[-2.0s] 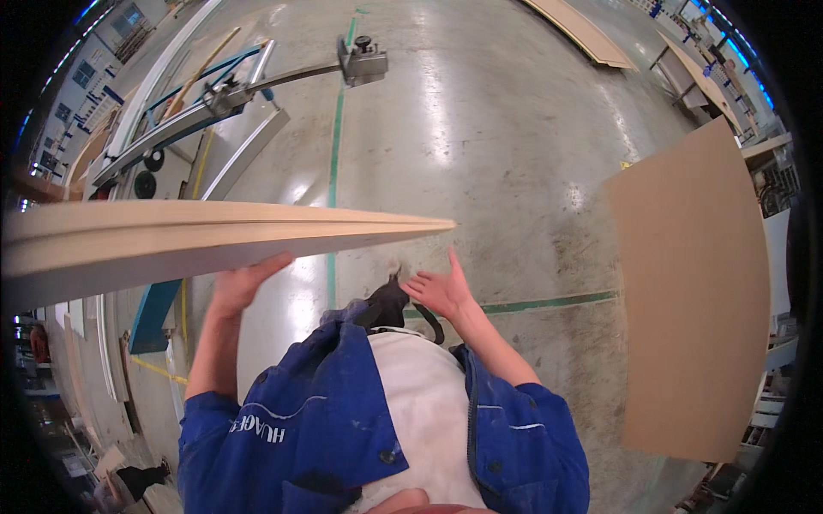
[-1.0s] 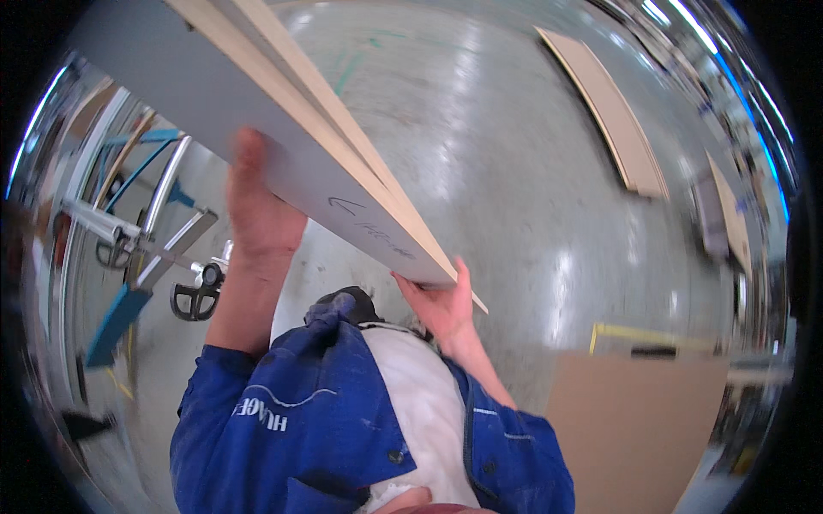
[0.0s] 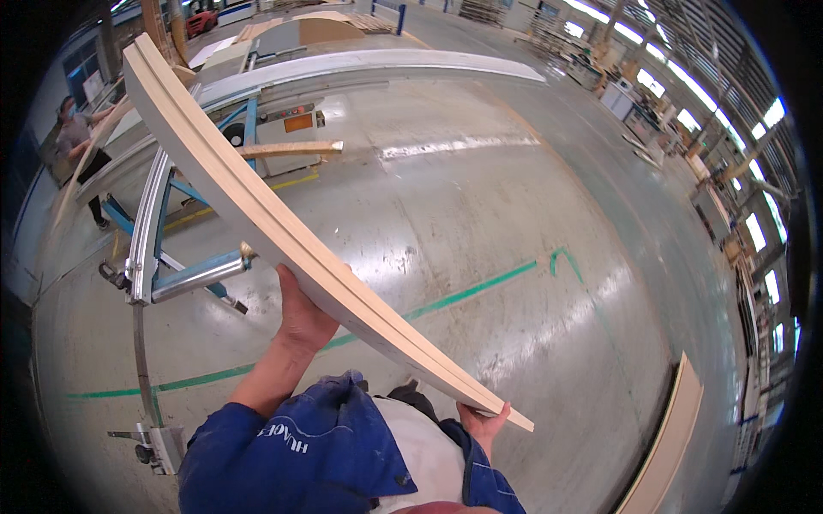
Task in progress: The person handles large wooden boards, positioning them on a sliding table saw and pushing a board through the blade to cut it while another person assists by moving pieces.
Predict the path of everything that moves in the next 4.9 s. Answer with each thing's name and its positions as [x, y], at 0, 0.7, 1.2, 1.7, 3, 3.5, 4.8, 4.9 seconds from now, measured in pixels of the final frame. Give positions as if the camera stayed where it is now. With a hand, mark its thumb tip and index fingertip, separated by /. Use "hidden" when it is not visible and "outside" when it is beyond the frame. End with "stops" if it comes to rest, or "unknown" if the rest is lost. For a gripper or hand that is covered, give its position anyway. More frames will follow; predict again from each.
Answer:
stack of long white boards: [309, 267] [351, 151] [364, 115] [330, 110] [294, 84] [282, 81] stops
left hand: [276, 257]/[325, 260] [318, 135]/[336, 131] [354, 88]/[363, 91] [320, 95]/[322, 99] [291, 80]/[291, 83] [277, 82]/[277, 85] [280, 80]/[270, 87] [280, 80]/[271, 86]
right hand: [511, 403]/[486, 389] [522, 184]/[499, 187] [492, 138]/[479, 142] [431, 93]/[418, 101] [368, 79]/[363, 87] [349, 68]/[344, 72] [346, 68]/[342, 61] [352, 70]/[347, 62]

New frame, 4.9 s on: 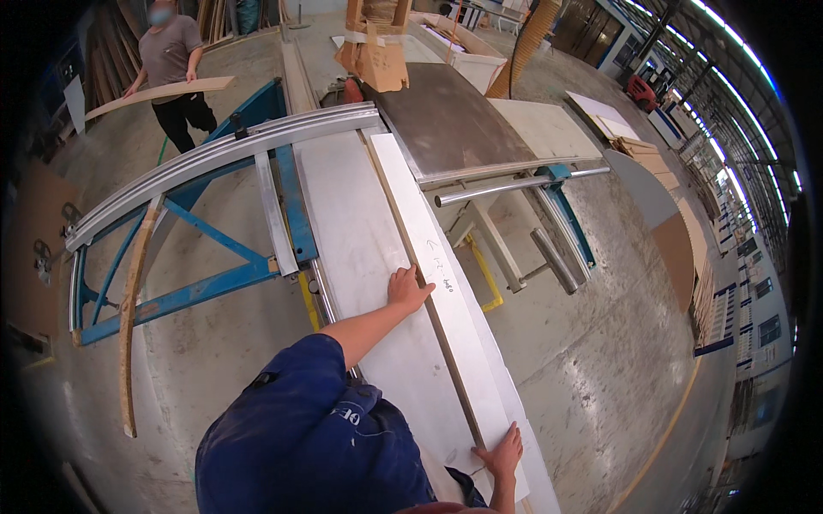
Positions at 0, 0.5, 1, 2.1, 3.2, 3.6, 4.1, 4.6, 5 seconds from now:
stack of long white boards: [440, 276] [444, 280] [444, 261] [449, 259] [453, 274] [460, 268] stops
left hand: [433, 288]/[415, 270] [431, 289]/[416, 277] [430, 273]/[419, 257] [437, 267]/[421, 252] [430, 259]/[412, 245] [445, 267]/[426, 248] [449, 267]/[429, 249] [449, 268]/[430, 248] [436, 284]/[429, 259]
right hand: [479, 447]/[517, 425] [483, 452]/[514, 430] [486, 434]/[515, 412] [494, 419]/[522, 392] [532, 455]/[522, 459] [535, 460]/[526, 465] [538, 459]/[528, 464] stops

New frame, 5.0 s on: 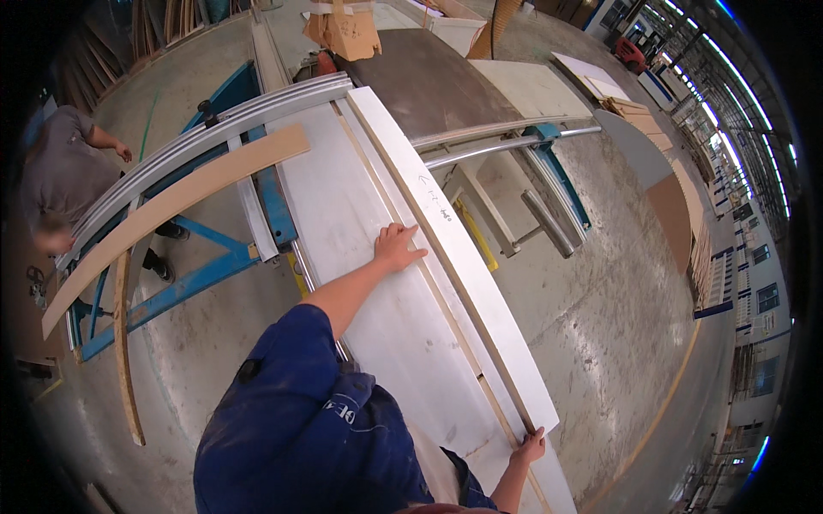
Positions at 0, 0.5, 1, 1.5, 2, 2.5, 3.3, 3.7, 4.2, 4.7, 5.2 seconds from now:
stack of long white boards: [447, 231] [449, 239] [462, 268] [449, 232] [451, 236] [454, 241] [449, 234] [449, 228] [467, 278] [452, 244] [446, 232]
left hand: [424, 255]/[415, 229] [377, 299]/[382, 281] [370, 304]/[377, 286] [405, 261]/[405, 225] [382, 316]/[388, 289] [382, 323]/[388, 296] unknown
right hand: [544, 428]/[536, 430] [540, 427]/[532, 429] [535, 431]/[532, 427] [537, 427]/[535, 424] [538, 424]/[537, 427] [554, 402]/[547, 414] [556, 402]/[544, 417] [557, 402]/[546, 416] [539, 423]/[539, 432] [538, 429]/[530, 437] [536, 432]/[531, 443]

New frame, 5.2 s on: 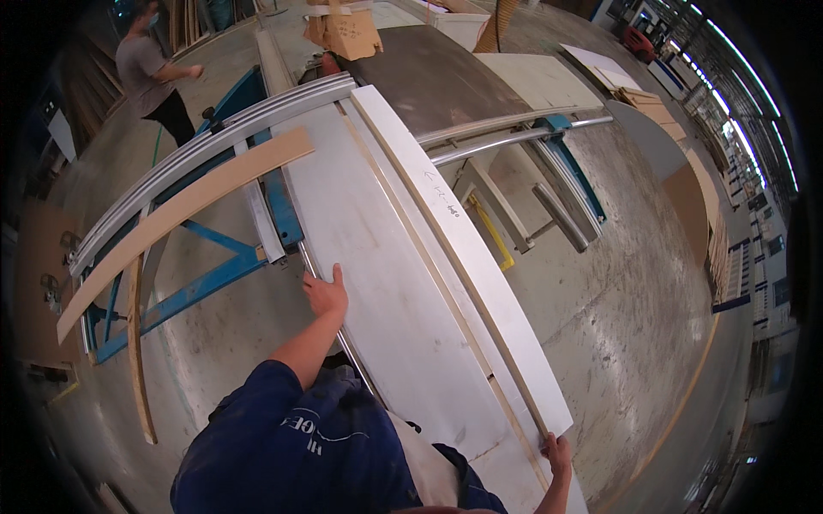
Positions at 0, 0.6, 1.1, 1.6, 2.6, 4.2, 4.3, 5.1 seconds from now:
sliding saw table with blue outrigger: [418, 315] [412, 309] [409, 302] [416, 319] [416, 319] [414, 312] [414, 312] [419, 333]
left hand: [337, 266]/[304, 273] [336, 264]/[303, 271] [346, 263]/[319, 248] [442, 217]/[416, 202] unknown
right hand: [550, 433]/[546, 445] [550, 429]/[540, 445] [542, 430]/[538, 438] [570, 416]/[568, 422] [573, 411]/[561, 423] [547, 417]/[537, 432] [547, 417]/[537, 432] [538, 414]/[528, 435]

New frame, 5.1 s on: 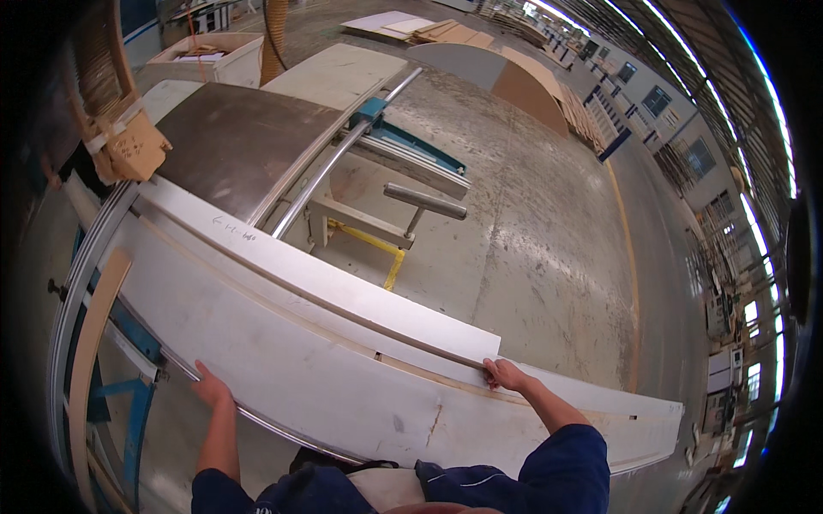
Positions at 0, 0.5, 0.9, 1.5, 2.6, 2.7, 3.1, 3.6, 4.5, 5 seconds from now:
stack of long white boards: [289, 266] [281, 263] [281, 255] [306, 270] [316, 277] [310, 278] [305, 269] [299, 263] [315, 273] [328, 276]
sliding saw table with blue outrigger: [321, 366] [316, 363] [308, 363] [316, 358] [327, 369] [325, 370] [328, 367] [333, 365] [335, 365] [339, 362]
left hand: [196, 360]/[201, 379] [189, 358]/[196, 378] [186, 360]/[190, 384] [280, 406]/[254, 430] [289, 412]/[263, 438] stops
right hand: [485, 358]/[492, 380] [481, 357]/[489, 378] [487, 353]/[494, 376] [474, 349]/[484, 370] [472, 350]/[478, 367] [473, 349]/[479, 366] [474, 344]/[478, 361] [474, 339]/[480, 356] [470, 337]/[475, 354] [467, 338]/[473, 356]

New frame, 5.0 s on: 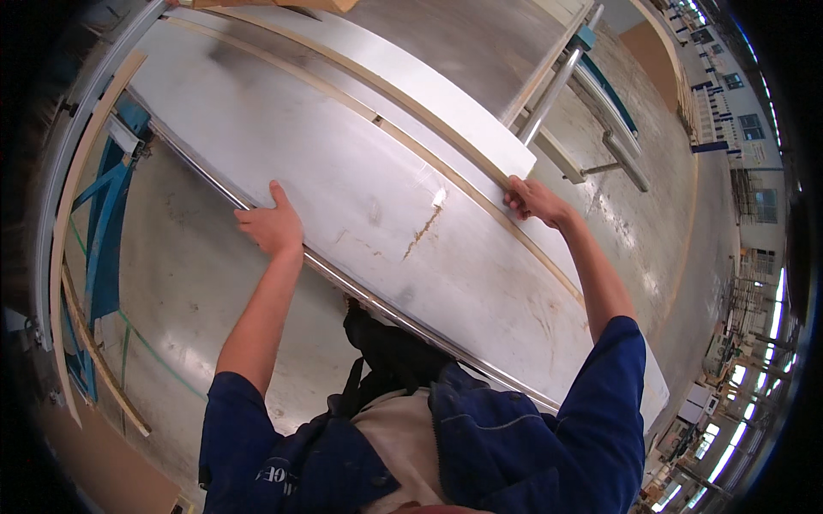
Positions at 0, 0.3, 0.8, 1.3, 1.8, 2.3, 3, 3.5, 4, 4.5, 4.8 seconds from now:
stack of long white boards: [373, 54] [363, 52] [365, 55] [398, 66] [409, 79] [407, 88] [396, 92] [376, 75] [323, 94] stops
sliding saw table with blue outrigger: [354, 154] [350, 157] [346, 157] [348, 156] [348, 160] [345, 155] [345, 157] [350, 161] [348, 159] [359, 176] [352, 189]
left hand: [275, 182]/[234, 214] [276, 183]/[233, 214] [277, 180]/[236, 211] [273, 179]/[232, 210] [272, 179]/[233, 211] [273, 178]/[233, 209] [274, 177]/[235, 208] [275, 175]/[236, 206] [287, 179]/[242, 198] [280, 391]/[273, 389] [352, 453]/[349, 459]
right hand: [510, 175]/[510, 204] [508, 175]/[508, 202] [506, 174]/[505, 200] [500, 172]/[499, 197] [496, 170]/[496, 196] [494, 167]/[495, 193] [493, 165]/[496, 191] [495, 165]/[497, 190] [443, 261]/[450, 264] [433, 254]/[440, 257] [358, 245]/[363, 247]

